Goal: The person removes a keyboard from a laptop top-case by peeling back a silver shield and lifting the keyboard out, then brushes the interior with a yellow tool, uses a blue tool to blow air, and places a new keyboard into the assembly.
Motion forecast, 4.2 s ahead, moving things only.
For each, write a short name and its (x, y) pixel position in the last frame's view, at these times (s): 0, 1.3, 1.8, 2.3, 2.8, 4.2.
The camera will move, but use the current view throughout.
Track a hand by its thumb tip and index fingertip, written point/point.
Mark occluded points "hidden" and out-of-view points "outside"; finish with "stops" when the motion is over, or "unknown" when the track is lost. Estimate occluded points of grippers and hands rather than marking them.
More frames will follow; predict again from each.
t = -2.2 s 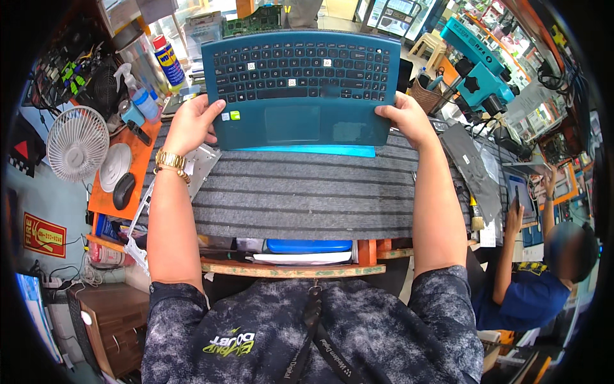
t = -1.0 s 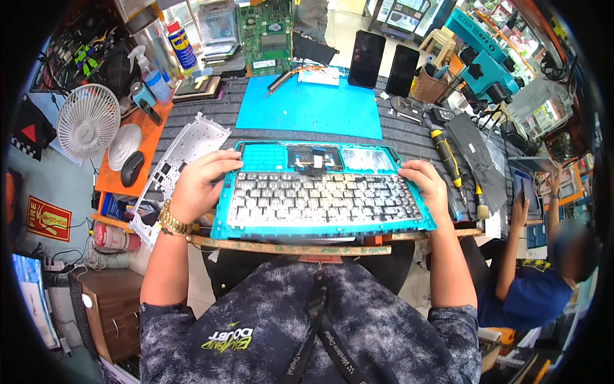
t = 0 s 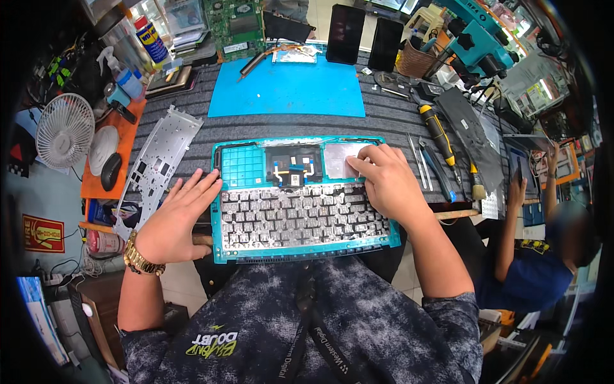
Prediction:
left hand: (205, 250)/(222, 183) (234, 118)/(232, 109) (259, 126)/(261, 120) (262, 122)/(266, 118) (280, 98)/(279, 94) (244, 108)/(245, 99)
right hand: (371, 176)/(354, 162) (358, 92)/(363, 91) (375, 84)/(378, 86) (370, 85)/(371, 85) (371, 85)/(372, 85) (414, 148)/(416, 134)

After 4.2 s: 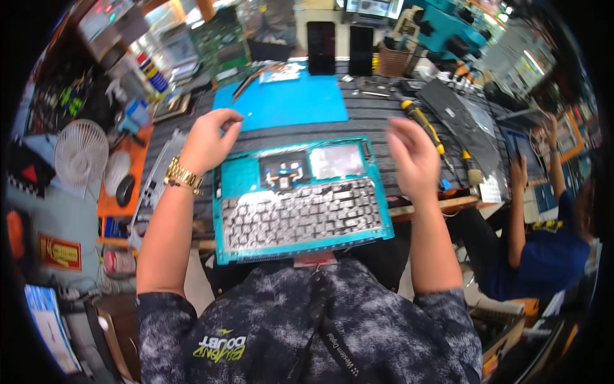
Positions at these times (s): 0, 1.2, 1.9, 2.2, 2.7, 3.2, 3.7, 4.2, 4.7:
teal laptop top case: (299, 200) (319, 183) (315, 184) (312, 185) (305, 186) (303, 185) stops
laptop keyboard with silver backing: (301, 217) (334, 200) (336, 195) (335, 196) (331, 197) (326, 198) stops
left hand: (235, 125)/(236, 117) (266, 161)/(265, 164) (246, 200)/(257, 193) (243, 207)/(253, 202) (237, 216)/(247, 206) (236, 216)/(247, 205) (237, 216)/(248, 205) (239, 221)/(247, 211) (241, 222)/(248, 213)
right hand: (391, 139)/(391, 125) (384, 196)/(371, 184) (382, 180)/(364, 175) (375, 188)/(358, 177) (369, 218)/(356, 179) (367, 218)/(347, 181) (361, 204)/(347, 179) (362, 184)/(351, 168) (365, 178)/(351, 168)

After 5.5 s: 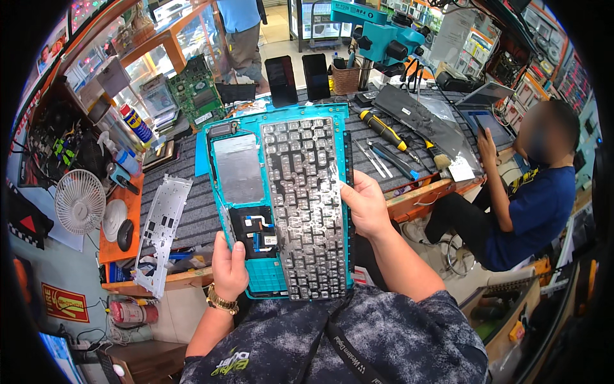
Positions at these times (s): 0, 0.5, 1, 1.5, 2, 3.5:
teal laptop top case: (283, 200) (283, 201) (282, 201) (282, 202) (281, 196) (290, 218)
laptop keyboard with silver backing: (306, 207) (306, 208) (307, 208) (308, 208) (307, 202) (292, 205)
left hand: (240, 242)/(244, 235) (239, 244)/(242, 234) (239, 245)/(243, 235) (240, 245)/(244, 233) (241, 242)/(244, 229) (256, 186)/(253, 186)

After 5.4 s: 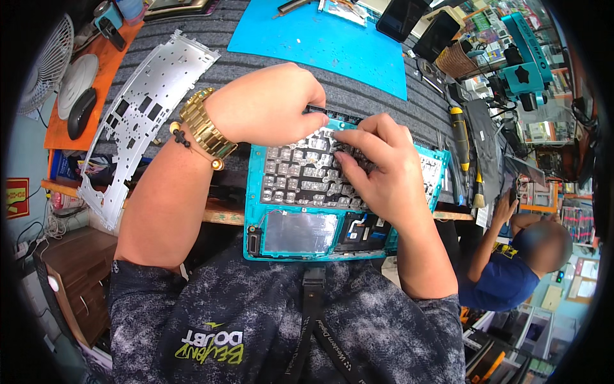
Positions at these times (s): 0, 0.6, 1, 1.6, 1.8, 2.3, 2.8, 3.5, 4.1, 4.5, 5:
laptop keyboard with silver backing: (353, 173) (355, 172) (347, 171) (347, 171) (345, 171) (345, 172) (344, 172) (343, 175) (340, 176) stops
blue and black utility knife: (449, 166) (449, 166) (469, 160) (392, 158) (377, 161) (369, 162) (373, 157) (347, 158) (342, 161) (339, 162) (337, 158)
left hand: (322, 120)/(308, 113) (305, 118)/(290, 110) (317, 125)/(297, 110) (318, 127)/(296, 110) (316, 125)/(296, 110) (311, 124)/(294, 110) (317, 134)/(299, 111) (321, 153)/(303, 110) (321, 155)/(308, 111) (321, 158)/(311, 114) (317, 160)/(310, 114)
right hand: (346, 159)/(348, 145) (458, 165)/(467, 154) (468, 168)/(475, 153) (389, 162)/(385, 135) (373, 166)/(366, 144) (366, 169)/(359, 146) (372, 165)/(366, 141) (354, 165)/(341, 143) (351, 170)/(339, 151) (349, 170)/(337, 152) (347, 170)/(334, 147)

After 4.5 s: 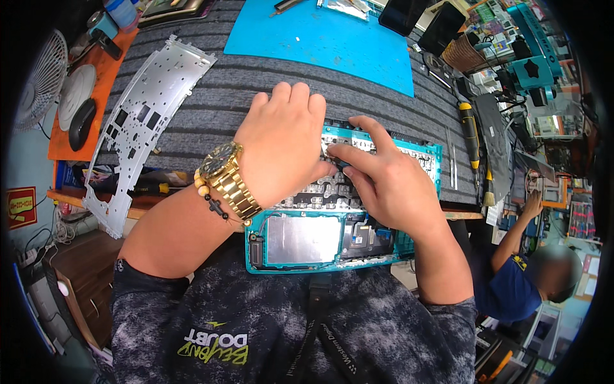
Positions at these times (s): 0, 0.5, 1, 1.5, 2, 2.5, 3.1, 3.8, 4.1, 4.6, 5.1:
blue and black utility knife: (342, 165) (340, 162) (344, 162) (403, 98) (415, 96) (411, 84) (471, 151) (468, 178) stops
right hand: (353, 173)/(340, 154) (351, 173)/(337, 150) (355, 171)/(335, 148) (400, 104)/(382, 80) (398, 78)/(389, 68) (386, 67)/(391, 67) (466, 124)/(474, 111) (416, 158)/(417, 135) (396, 165)/(397, 138) (386, 169)/(387, 145) (376, 161)/(384, 151)

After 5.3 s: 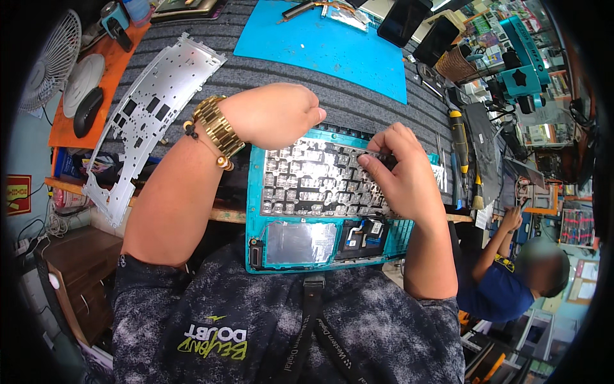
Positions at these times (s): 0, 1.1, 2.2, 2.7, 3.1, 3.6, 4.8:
teal laptop top case: (338, 202) (339, 202) (339, 201) (338, 197) (339, 197) (338, 194) (348, 193)
laptop keyboard with silver backing: (351, 180) (354, 180) (351, 179) (350, 176) (348, 178) (350, 179) (509, 222)
left hand: (325, 113)/(297, 126) (324, 124)/(300, 135) (325, 125)/(302, 135) (322, 121)/(303, 130) (320, 118)/(304, 129) (317, 116)/(306, 125) (312, 101)/(302, 97)
right hand: (367, 162)/(377, 154) (332, 184)/(349, 148) (330, 183)/(347, 151) (332, 183)/(349, 147) (337, 186)/(352, 151) (345, 189)/(365, 157) (519, 213)/(531, 208)

